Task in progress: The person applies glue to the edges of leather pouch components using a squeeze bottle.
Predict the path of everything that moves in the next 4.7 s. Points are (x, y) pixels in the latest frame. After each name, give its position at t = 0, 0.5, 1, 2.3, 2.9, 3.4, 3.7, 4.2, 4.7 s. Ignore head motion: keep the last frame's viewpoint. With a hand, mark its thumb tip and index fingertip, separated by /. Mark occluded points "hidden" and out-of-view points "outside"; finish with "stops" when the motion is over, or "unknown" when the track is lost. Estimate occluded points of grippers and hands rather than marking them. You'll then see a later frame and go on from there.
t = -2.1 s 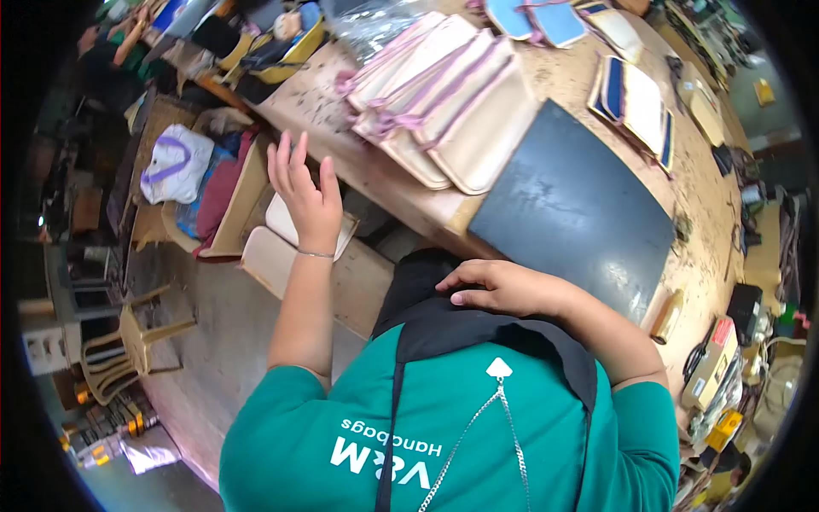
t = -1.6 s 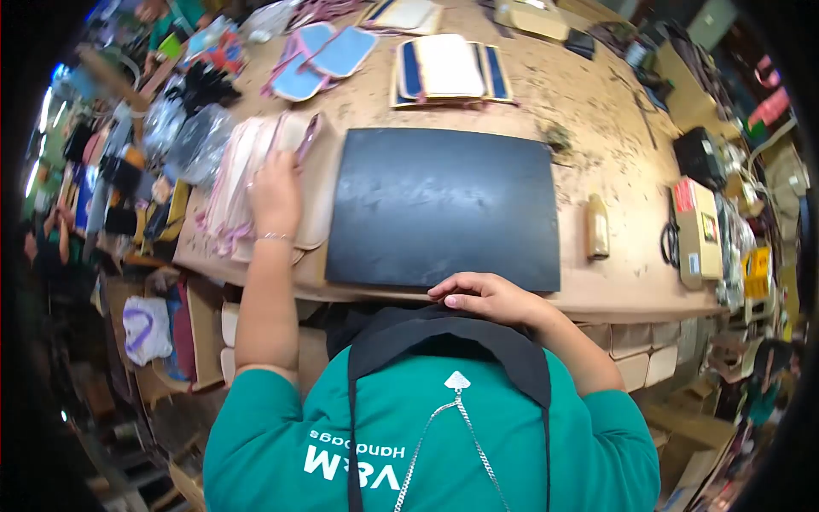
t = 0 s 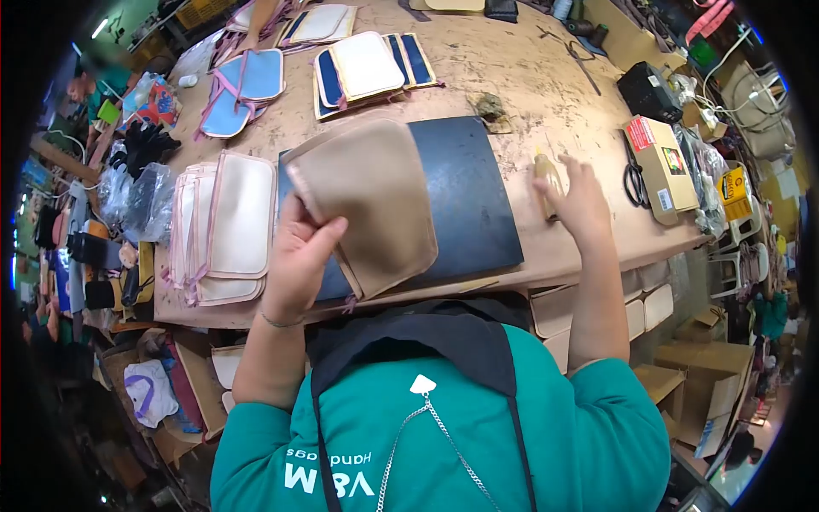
beige leather pouch with pink zipper: (371, 205) (353, 191) (345, 196) (354, 199) (354, 200) (357, 203) (353, 204) (358, 227) (368, 245)
squeeze bottle of yellow glue: (548, 186) (553, 158) (468, 225) (463, 226) (468, 218) (455, 230) (470, 223) (479, 179) (435, 177)
left hand: (339, 218)/(333, 183) (380, 256)/(359, 192) (379, 263)/(360, 208) (384, 265)/(357, 201) (383, 267)/(352, 204) (384, 270)/(356, 208) (381, 272)/(350, 206) (349, 258)/(329, 192) (366, 272)/(343, 200)
right hand: (543, 182)/(562, 155) (574, 195)/(594, 141) (475, 260)/(495, 196) (467, 263)/(492, 203) (468, 259)/(497, 196) (457, 268)/(484, 208) (474, 260)/(505, 202) (474, 227)/(513, 155) (433, 217)/(454, 157)

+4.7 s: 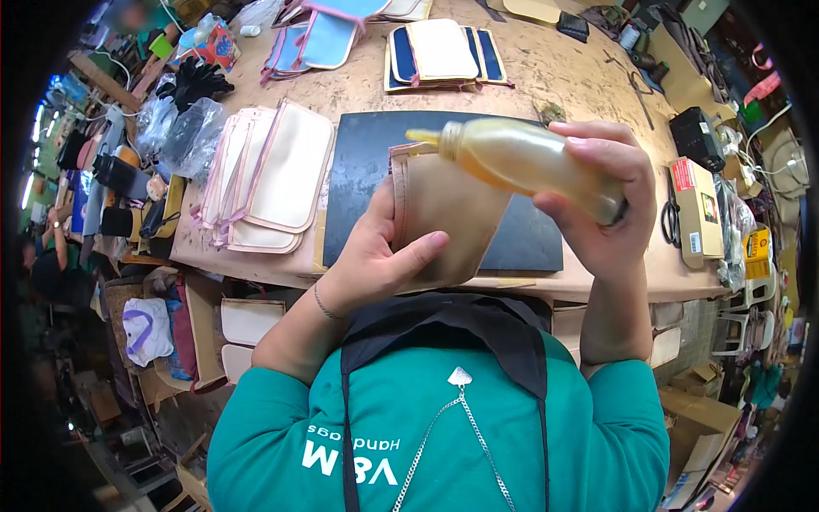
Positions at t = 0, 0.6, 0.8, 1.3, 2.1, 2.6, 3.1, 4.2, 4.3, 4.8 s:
beige leather pouch with pink zipper: (445, 215) (457, 212) (449, 214) (455, 215) (453, 216) (436, 187) (426, 181) (434, 200) (442, 203) (453, 217)
squeeze bottle of yellow glue: (531, 163) (549, 127) (554, 121) (512, 119) (499, 159) (487, 189) (485, 206) (526, 162) (529, 144) (523, 134)
left hand: (439, 241)/(427, 166) (441, 243)/(434, 172) (358, 176)/(432, 172) (345, 169)/(437, 174) (330, 149)/(429, 160) (309, 125)/(415, 127) (302, 116)/(403, 116) (320, 129)/(410, 135) (329, 136)/(418, 144) (340, 150)/(432, 160)
right hand: (532, 197)/(572, 146) (549, 156)/(598, 108) (570, 138)/(599, 86) (528, 109)/(539, 72) (513, 156)/(521, 117) (497, 194)/(502, 148) (494, 210)/(498, 166) (550, 159)/(558, 119) (554, 144)/(564, 105) (548, 130)/(561, 93)

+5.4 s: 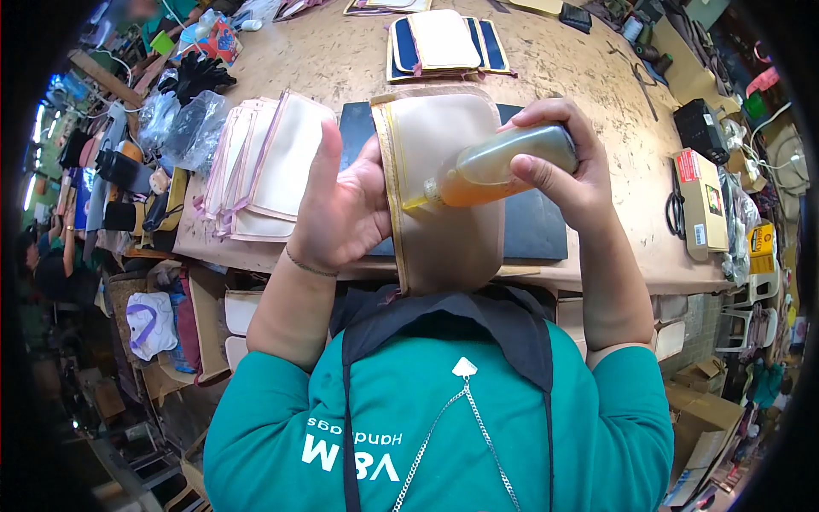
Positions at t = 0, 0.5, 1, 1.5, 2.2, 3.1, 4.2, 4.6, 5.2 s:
beige leather pouch with pink zipper: (438, 182) (419, 174) (416, 169) (407, 165) (407, 165) (437, 175) (438, 181) (436, 180) (459, 192)
squeeze bottle of yellow glue: (502, 168) (488, 201) (494, 194) (484, 222) (484, 169) (566, 126) (571, 132) (568, 134) (564, 127)
left hand: (316, 117)/(416, 128) (297, 107)/(392, 106) (294, 104)/(386, 103) (291, 109)/(379, 103) (312, 133)/(408, 137) (413, 201)/(422, 172) (415, 208)/(424, 182) (412, 208)/(423, 184) (420, 210)/(433, 176)
right hand: (514, 166)/(520, 126) (495, 204)/(500, 161) (506, 200)/(510, 153) (492, 227)/(491, 185) (542, 144)/(511, 126) (602, 144)/(625, 93) (620, 142)/(618, 86) (616, 139)/(612, 93) (591, 144)/(622, 100)

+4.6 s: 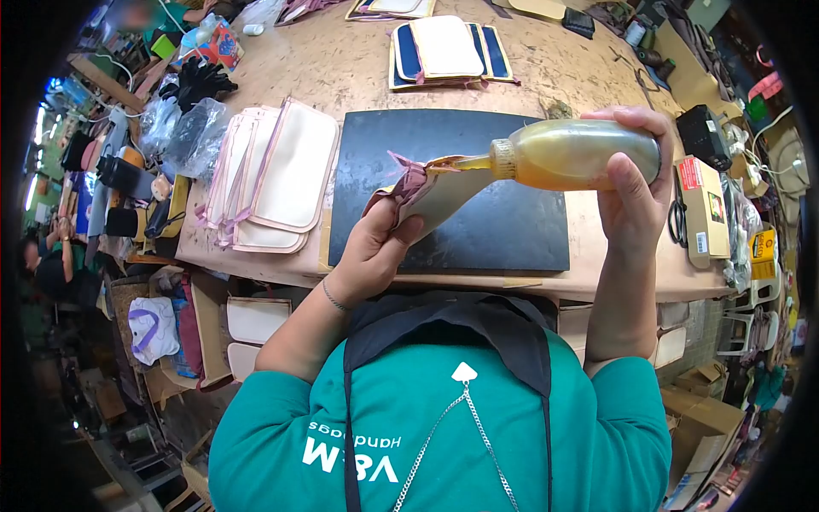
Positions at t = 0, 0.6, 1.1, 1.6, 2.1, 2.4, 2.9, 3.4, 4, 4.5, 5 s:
beige leather pouch with pink zipper: (439, 196) (461, 209) (468, 216) (469, 216) (464, 221) (456, 219) (452, 201) (441, 198) (434, 190) (433, 197) (431, 202)
squeeze bottle of yellow glue: (573, 155) (569, 149) (550, 147) (548, 143) (531, 155) (519, 173) (501, 201) (497, 191) (478, 238) (470, 256) (517, 178)
left hand: (415, 224)/(426, 200) (423, 228)/(436, 192) (424, 238)/(438, 194) (428, 245)/(439, 198) (408, 225)/(446, 197) (369, 207)/(442, 195) (330, 190)/(432, 187) (315, 187)/(432, 179) (305, 176)/(422, 160) unknown
right hand: (621, 162)/(619, 112) (596, 167)/(629, 121) (557, 169)/(605, 129) (574, 142)/(595, 108) (549, 154)/(571, 118) (535, 172)/(556, 135) (510, 202)/(528, 162) (509, 196)/(531, 154) (488, 242)/(501, 197) (475, 269)/(487, 227) (541, 182)/(560, 139)

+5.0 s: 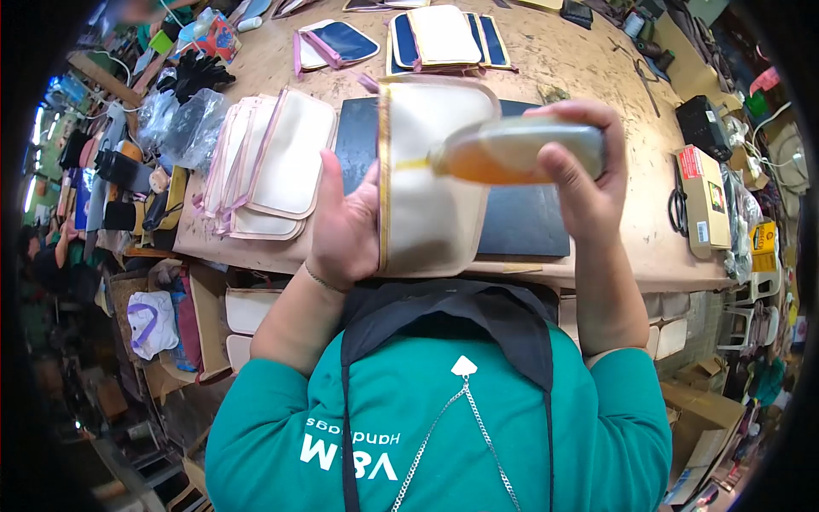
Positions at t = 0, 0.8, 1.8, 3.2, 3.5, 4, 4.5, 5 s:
beige leather pouch with pink zipper: (429, 182) (452, 194) hidden (420, 158) (369, 164) (186, 316) (289, 368) (322, 377)
squeeze bottle of yellow glue: (514, 151) (517, 150) (479, 234) (614, 183) (619, 205) (609, 204) stops
left hand: (322, 150)/(419, 144) (328, 163)/(432, 163) unknown
right hand: (539, 154)/(557, 113) (534, 147)/(552, 114) (480, 240)/(495, 199) (643, 192)/(639, 190) (624, 209)/(632, 218) (451, 152)/(463, 150) (440, 169)/(449, 165) (442, 167)/(452, 165)

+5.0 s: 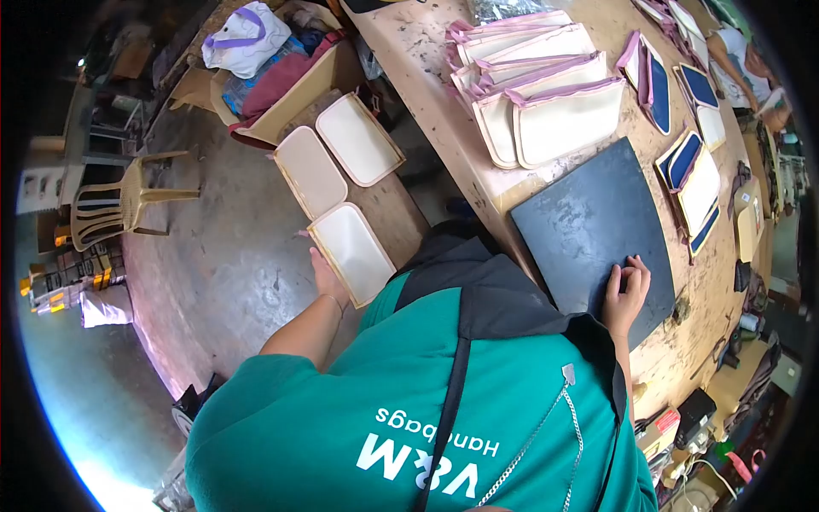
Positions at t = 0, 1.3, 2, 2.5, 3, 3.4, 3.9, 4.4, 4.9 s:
beige leather pouch with pink zipper: (358, 140) (358, 140) (358, 140) (358, 140) (358, 140) (358, 140) (359, 138) (356, 128) (351, 125)
left hand: (313, 249)/(336, 236) (339, 238)/(338, 268) (374, 229)/(351, 205) (363, 202)/(341, 185) (354, 189)/(330, 174) (352, 186)/(330, 172) (371, 186)/(358, 165) (365, 169)/(349, 152) (365, 161)/(343, 147)

